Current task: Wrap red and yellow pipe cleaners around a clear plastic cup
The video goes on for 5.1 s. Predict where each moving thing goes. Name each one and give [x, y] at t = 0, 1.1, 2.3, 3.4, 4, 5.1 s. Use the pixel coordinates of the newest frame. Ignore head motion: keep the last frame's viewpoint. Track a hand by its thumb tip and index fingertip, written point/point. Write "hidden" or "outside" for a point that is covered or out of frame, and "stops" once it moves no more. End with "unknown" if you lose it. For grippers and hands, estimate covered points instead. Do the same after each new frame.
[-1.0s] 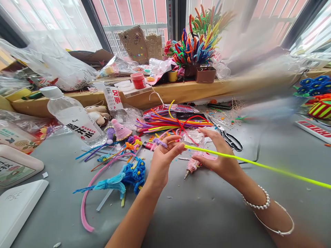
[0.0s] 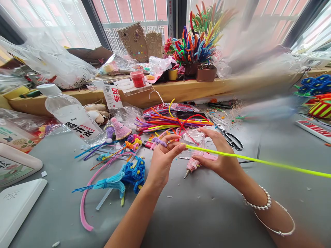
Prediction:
neon yellow pipe cleaner: [256, 161] [207, 110] [200, 105] [203, 109] [203, 109] [196, 111]
red pipe cleaner: hidden [207, 153] [207, 153] [207, 153] [207, 153] [210, 163]
pink hot glue gun: [199, 160] [199, 160] [215, 155] [235, 144] [234, 144] [238, 151]
clear plastic cup: [194, 139] [164, 129] [160, 128] stops
left hand: [185, 144]/[179, 138] [157, 132]/[150, 131] [151, 130]/[147, 131] [152, 129]/[148, 131] [154, 130]/[148, 131] [151, 131]/[144, 132]
right hand: [194, 156]/[199, 130] [211, 140]/[211, 131] [225, 161]/[219, 154] [240, 151]/[240, 147] [237, 151]/[244, 143] [240, 181]/[240, 184]

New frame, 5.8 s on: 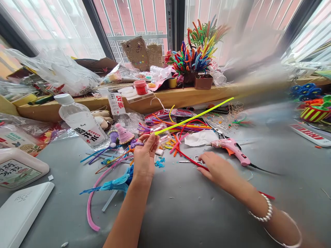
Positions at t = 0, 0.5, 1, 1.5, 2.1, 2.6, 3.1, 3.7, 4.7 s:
neon yellow pipe cleaner: [194, 116] [193, 123] [207, 163] [200, 157] [185, 150] [211, 168] [223, 192] [216, 181] [217, 186]
red pipe cleaner: [217, 175] [213, 173] [215, 162] [217, 146] [223, 152] [218, 165] [223, 189] [143, 69] [130, 85]
clear plastic cup: [161, 132] [161, 135] [170, 139] hidden hidden hidden hidden [181, 145] [183, 146]
left hand: [155, 134]/[148, 136] [156, 135]/[148, 137] [165, 139]/[157, 136] [173, 147]/[166, 134] [173, 145]/[172, 137] [173, 147]/[172, 139] [173, 145]/[175, 139] [178, 146]/[174, 141] [178, 147]/[168, 135]
right hand: [201, 168]/[200, 164] [211, 170]/[205, 170] unknown

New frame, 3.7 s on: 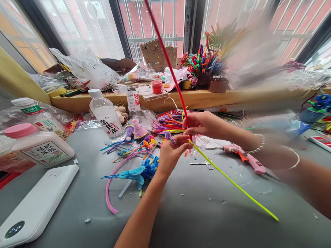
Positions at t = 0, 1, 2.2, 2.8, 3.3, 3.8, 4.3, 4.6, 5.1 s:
neon yellow pipe cleaner: [232, 181] [233, 187] [207, 148] [222, 154] [230, 163] [247, 189] [258, 175] [226, 134] [214, 125]
red pipe cleaner: [171, 69] [157, 83] [247, 142] [252, 142] [256, 154] [247, 124] [207, 106] [240, 111] [206, 101]
pink hot glue gun: [246, 156] [246, 156] [246, 156] [246, 156] [246, 156] [246, 156] [246, 156] [246, 156] [247, 149]
clear plastic cup: [197, 143] [198, 144] [192, 135] [196, 137] [197, 137] [195, 146] [191, 146] [180, 137] [178, 134]
left hand: [194, 144]/[190, 139] [194, 145]/[184, 133] [187, 139]/[176, 132] [187, 139]/[185, 133] [187, 139]/[187, 134] [189, 142]/[188, 138] [182, 139]/[182, 135] [171, 133]/[170, 131] [169, 133]/[168, 130]
right hand: [186, 132]/[185, 130] [185, 136]/[189, 133] [199, 142]/[197, 142] [213, 144]/[207, 142] [214, 153]/[206, 150] [226, 128]/[222, 144] [198, 114]/[202, 128] [233, 142]/[241, 148] [236, 155]/[251, 152]

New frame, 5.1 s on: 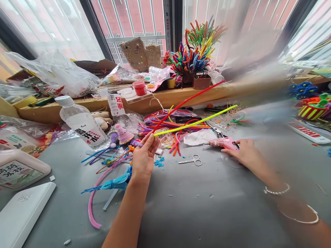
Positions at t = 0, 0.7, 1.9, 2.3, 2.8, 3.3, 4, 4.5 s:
neon yellow pipe cleaner: [197, 123] [215, 131] [228, 136] [226, 138] [224, 140] [222, 141] stops
red pipe cleaner: [186, 101] [201, 104] [209, 98] [218, 111] [218, 113] [216, 114] [217, 119] [217, 117]
pink hot glue gun: [228, 144] [232, 126] [194, 120] stops
clear plastic cup: [162, 136] [168, 138] [174, 141] stops
left hand: [152, 136]/[151, 134] [157, 136]/[155, 134] [165, 138]/[163, 135] stops
right hand: [222, 149]/[235, 144] [228, 132]/[233, 131] [201, 129]/[207, 119] [199, 130]/[205, 120] [199, 131]/[206, 122] [199, 131]/[204, 121] [202, 133]/[204, 122] unknown

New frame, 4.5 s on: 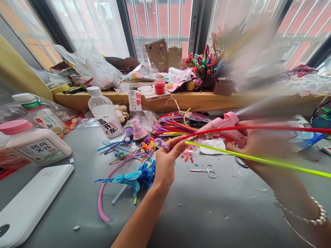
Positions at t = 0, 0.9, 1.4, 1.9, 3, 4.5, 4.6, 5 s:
pink hot glue gun: [225, 127] [227, 125] [228, 124] [229, 123] [232, 123] stops

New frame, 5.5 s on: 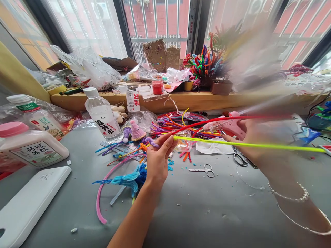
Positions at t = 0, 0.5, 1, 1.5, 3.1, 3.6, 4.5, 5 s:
neon yellow pipe cleaner: [246, 145] [236, 122] [237, 125] [236, 125] [236, 132] [236, 144] [220, 146] [227, 145]
red pipe cleaner: [230, 118] [244, 72] [234, 81] [228, 85] [231, 95] [232, 110] [220, 136] [222, 141]
pink hot glue gun: [228, 125] [228, 145] [233, 150] [230, 150] [262, 151] [274, 158] hidden hidden
clear plastic cup: [182, 141] [172, 136] [175, 135] [175, 136] [178, 137] [182, 141] stops
left hand: [173, 138]/[171, 133] [160, 132]/[158, 130] [162, 133]/[161, 131] [163, 134]/[162, 131] [167, 135]/[165, 132] [173, 137]/[171, 134] [174, 141]/[172, 136] [173, 141]/[171, 137]
right hand: [222, 134]/[233, 124] [227, 150]/[226, 154] [236, 152]/[231, 156] [235, 160]/[225, 154] [258, 152]/[259, 153] [225, 164]/[225, 168] [208, 136]/[202, 136] [207, 139]/[201, 141]

